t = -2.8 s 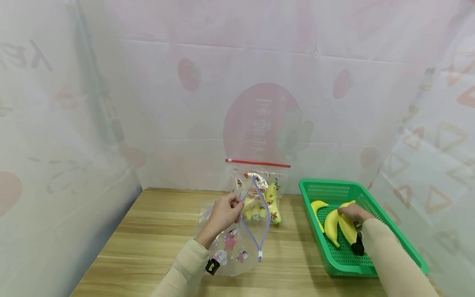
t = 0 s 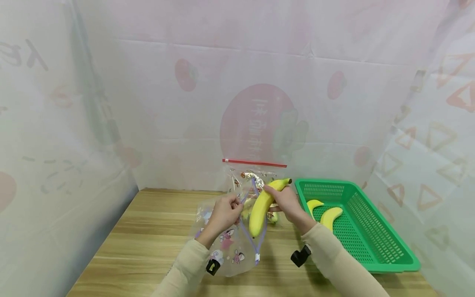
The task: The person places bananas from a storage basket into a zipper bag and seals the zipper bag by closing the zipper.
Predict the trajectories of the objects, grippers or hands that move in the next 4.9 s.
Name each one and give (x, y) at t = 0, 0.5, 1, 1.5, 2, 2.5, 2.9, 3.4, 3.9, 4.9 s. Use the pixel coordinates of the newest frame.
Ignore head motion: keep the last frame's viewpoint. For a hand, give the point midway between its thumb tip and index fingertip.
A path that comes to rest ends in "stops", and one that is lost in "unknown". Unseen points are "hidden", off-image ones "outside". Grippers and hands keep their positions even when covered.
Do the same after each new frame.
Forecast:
clear bag with purple zipper: (232, 239) (236, 237) (235, 237) (236, 234) (235, 231) (232, 229) (233, 224) (234, 224) (235, 221) (234, 227)
yellow banana: (261, 205) (259, 216) (254, 233) (249, 239) (246, 239) (243, 239) (241, 235) (239, 236) (237, 234) (230, 244)
left hand: (236, 206) (236, 206) (236, 204) (237, 204) (234, 203) (234, 200) (233, 197) (235, 196) (233, 192) (224, 188)
right hand: (258, 189) (255, 194) (249, 209) (248, 221) (249, 226) (249, 228) (247, 228) (246, 229) (240, 230) (239, 234)

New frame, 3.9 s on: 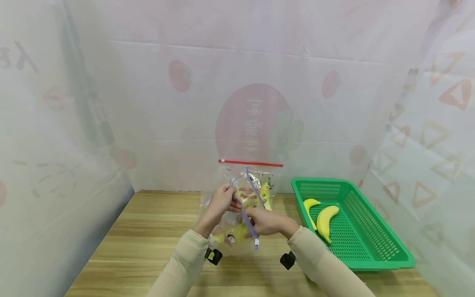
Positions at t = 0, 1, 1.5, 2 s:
yellow banana: (233, 234) (227, 245) (224, 245) (222, 243)
left hand: (229, 193) (220, 189) stops
right hand: (236, 230) (235, 235) (230, 234) (250, 207)

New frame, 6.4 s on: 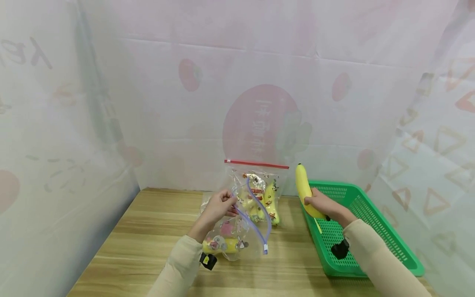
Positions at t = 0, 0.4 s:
yellow banana: (305, 194) (291, 197)
right hand: (298, 199) (286, 200)

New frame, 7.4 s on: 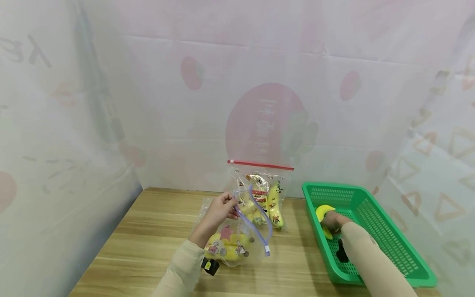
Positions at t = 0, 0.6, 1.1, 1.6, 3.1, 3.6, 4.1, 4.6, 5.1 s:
yellow banana: (321, 219) (327, 222) (333, 218) (331, 210) (293, 216) (273, 223) (265, 224) (260, 224) (256, 223)
right hand: (316, 227) (328, 233) (332, 229) (326, 216) (287, 215) (272, 222) (264, 226) (264, 225) (263, 221)

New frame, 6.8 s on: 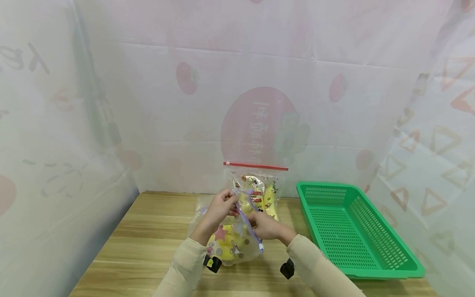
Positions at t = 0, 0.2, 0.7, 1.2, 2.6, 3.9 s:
yellow banana: (225, 254) (225, 254) (225, 254) (225, 254) (223, 257) (237, 255)
yellow banana: (232, 229) (231, 229) (230, 230) (230, 230) (222, 229) (220, 235)
left hand: (231, 199) (231, 198) (229, 194) (230, 193) (215, 186) (211, 184)
right hand: (241, 229) (239, 230) (251, 229) (248, 244) (261, 227) (267, 205)

